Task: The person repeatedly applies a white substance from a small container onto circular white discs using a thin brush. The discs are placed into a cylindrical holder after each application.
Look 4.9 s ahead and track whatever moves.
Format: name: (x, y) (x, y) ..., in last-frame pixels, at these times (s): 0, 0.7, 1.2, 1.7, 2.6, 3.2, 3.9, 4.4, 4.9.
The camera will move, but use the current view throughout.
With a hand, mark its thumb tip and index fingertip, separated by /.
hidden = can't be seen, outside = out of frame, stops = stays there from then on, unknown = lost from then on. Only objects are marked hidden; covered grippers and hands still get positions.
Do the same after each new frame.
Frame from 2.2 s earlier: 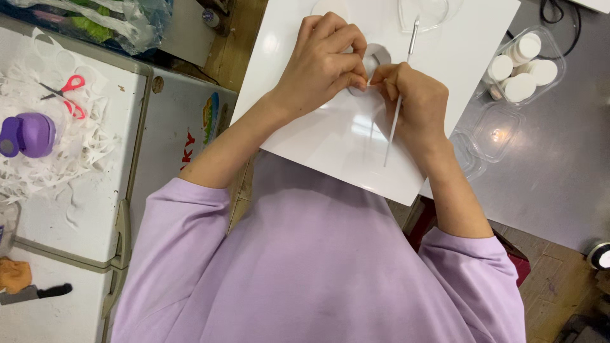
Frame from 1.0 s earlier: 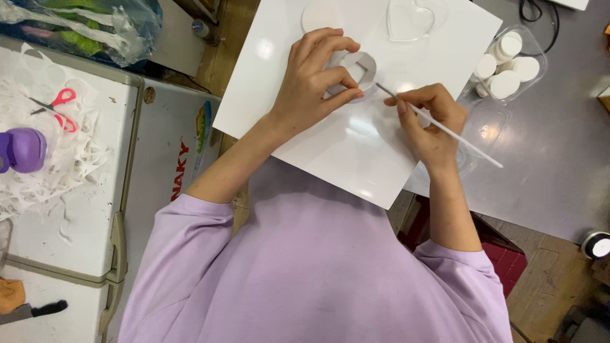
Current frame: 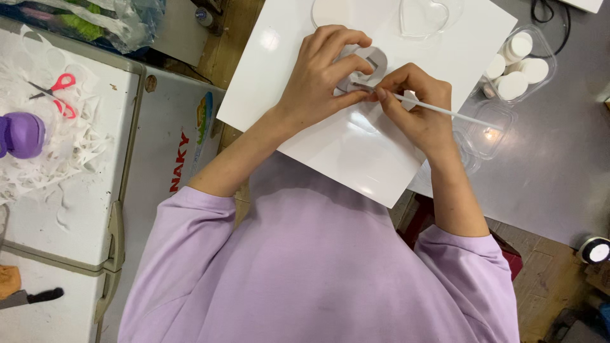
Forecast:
thin white brush: (428, 106) (443, 101) (459, 100) (445, 108) (422, 84) (442, 121) (402, 109) (408, 102) (406, 101)
white paper disc: (332, 12) (332, 12) (332, 12) (335, 4) (381, 55) (398, 91) (360, 98) stops
left hand: (375, 99)/(364, 78) (369, 97)/(363, 78) (363, 96)/(360, 80) (344, 31)/outside (379, 83)/(381, 15) (341, 84)/(350, 72) (342, 85)/(337, 87) (354, 93)/(340, 102) (350, 92)/(337, 102)
right hand: (380, 89)/(382, 90) (387, 85)/(389, 86) (405, 83)/(406, 84) (426, 74)/(423, 70) (392, 54)/(398, 34) (414, 91)/(420, 73) (379, 95)/(395, 96) (384, 89)/(408, 93) (382, 88)/(407, 91)

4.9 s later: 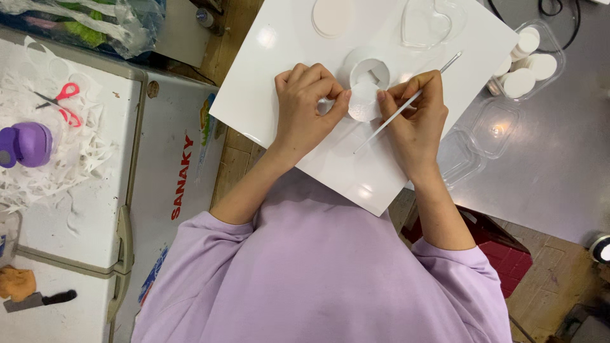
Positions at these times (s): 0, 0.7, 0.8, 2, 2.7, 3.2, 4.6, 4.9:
thin white brush: (408, 103) (411, 106) (408, 105) (501, 51) (435, 133) (451, 88) (485, 85) (494, 28)
white paper flower: (367, 73) (367, 76) (366, 75) (365, 73) (366, 72) (366, 71) (356, 95) (355, 89)
left hand: (350, 95)/(338, 105) (366, 102)/(356, 95) (365, 100)/(355, 95) (369, 93)/(353, 93) (373, 102)/(357, 90) (370, 96)/(358, 88) (344, 83)/(338, 77) unknown
right hand: (382, 90)/(408, 93) (376, 97)/(403, 103) (376, 100)/(399, 106) (447, 11)/(453, 22) (404, 105)/(413, 109) (395, 78)/(402, 86) (457, 54)/(444, 46) (448, 7)/(447, 24)

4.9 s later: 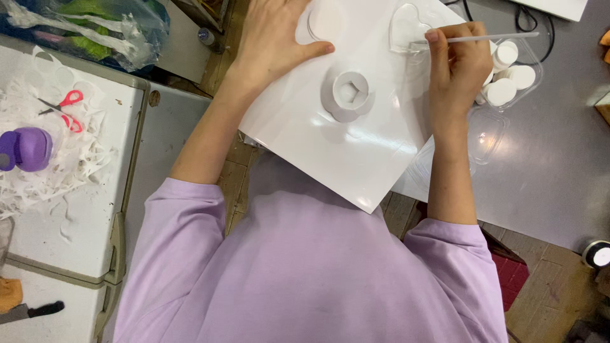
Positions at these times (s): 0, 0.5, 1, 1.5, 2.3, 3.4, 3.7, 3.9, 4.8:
thin white brush: (474, 38) (430, 106) (434, 101) (401, 123) (447, 127) (445, 127) (434, 128) (412, 122) (397, 110)
white paper flower: (348, 94) (348, 94) (348, 94) (348, 94) (346, 62) (343, 82) (342, 86) (349, 82) (349, 78)
white paper disc: (327, 22) (329, 22) (332, 23) (350, 108) (408, 106) (403, 107) (383, 109) (358, 109) (346, 104)
right hand: (432, 19)/(431, 36) (416, 78)/(414, 68) (411, 79)/(413, 63) (367, 111)/(373, 99) (427, 105)/(432, 104) (421, 105)/(427, 103) (403, 107)/(407, 103) (380, 106)/(386, 97) (362, 97)/(392, 96)

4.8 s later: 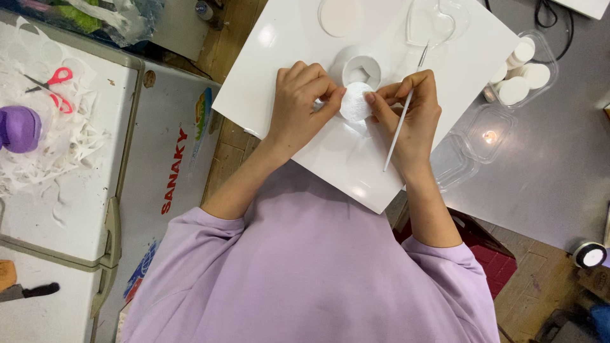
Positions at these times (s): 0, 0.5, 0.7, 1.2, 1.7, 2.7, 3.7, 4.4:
thin white brush: (406, 107) (405, 103) (406, 103) (395, 100) (415, 89) (436, 133) (442, 85) (485, 95)
left hand: (344, 90)/(331, 102) (345, 92)/(332, 103) (350, 92)/(334, 97) (360, 96)/(351, 91) (362, 91)/(350, 85) (364, 94)/(348, 87) (367, 94)/(352, 88) (346, 91)/(348, 85)
right hand: (371, 91)/(402, 92) (368, 91)/(400, 90) (367, 92)/(402, 90) (373, 97)/(389, 104) (404, 78)/(404, 56) (408, 104)/(405, 103) (382, 78)/(386, 83) (438, 71)/(433, 75)

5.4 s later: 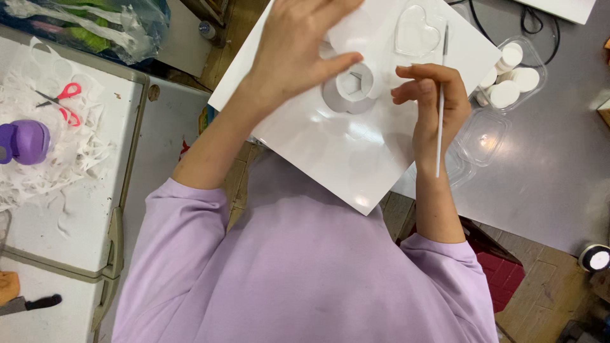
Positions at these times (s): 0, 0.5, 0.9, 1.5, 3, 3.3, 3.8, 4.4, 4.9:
thin white brush: (441, 99) (468, 107) (409, 115) (398, 105) (383, 102) (379, 98) (506, 19) (489, 74) (421, 140)
white paper disc: (347, 34) (417, 86) (357, 106) (354, 105) (355, 100) (350, 99) hidden hidden hidden
left hand: (353, 61)/(358, 1) (357, 108)/(349, 97) (343, 92)/(328, 98) (343, 99)/(332, 106) (353, 101)/(342, 97) (352, 99)/(337, 91) (347, 90)/(340, 89) (351, 99)/(341, 98) (352, 106)/(343, 99)
right hand: (425, 77)/(419, 68) (434, 82)/(443, 80) (377, 100)/(385, 82) (368, 94)/(381, 69) (367, 101)/(372, 104) (367, 97)/(375, 103) (486, 18)/outside (454, 33)/(458, 42) (391, 114)/(398, 118)

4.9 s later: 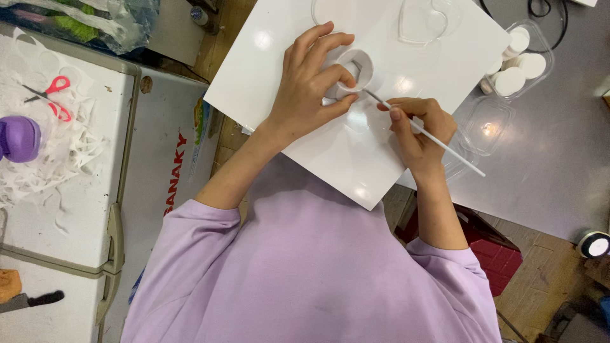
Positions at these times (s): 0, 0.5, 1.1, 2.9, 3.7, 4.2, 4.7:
thin white brush: (424, 131) (438, 82) (430, 80) (439, 82) (418, 126) (427, 127) (405, 114)
white paper disc: (332, 10) (332, 10) (332, 10) (353, 14) (368, 115) (385, 106) (352, 102)
left hand: (353, 96)/(343, 90) (356, 96)/(347, 89) (356, 96)/(347, 89) (354, 34)/outside (339, 88)/(331, 88) (345, 75)/(345, 71) (339, 79)/(332, 83)
right hand: (393, 105)/(401, 109) (392, 79)/(389, 80) (383, 78)/(381, 82) (418, 54)/(416, 44) (383, 111)/(395, 96) (398, 107)/(402, 105) (369, 94)/(402, 103)

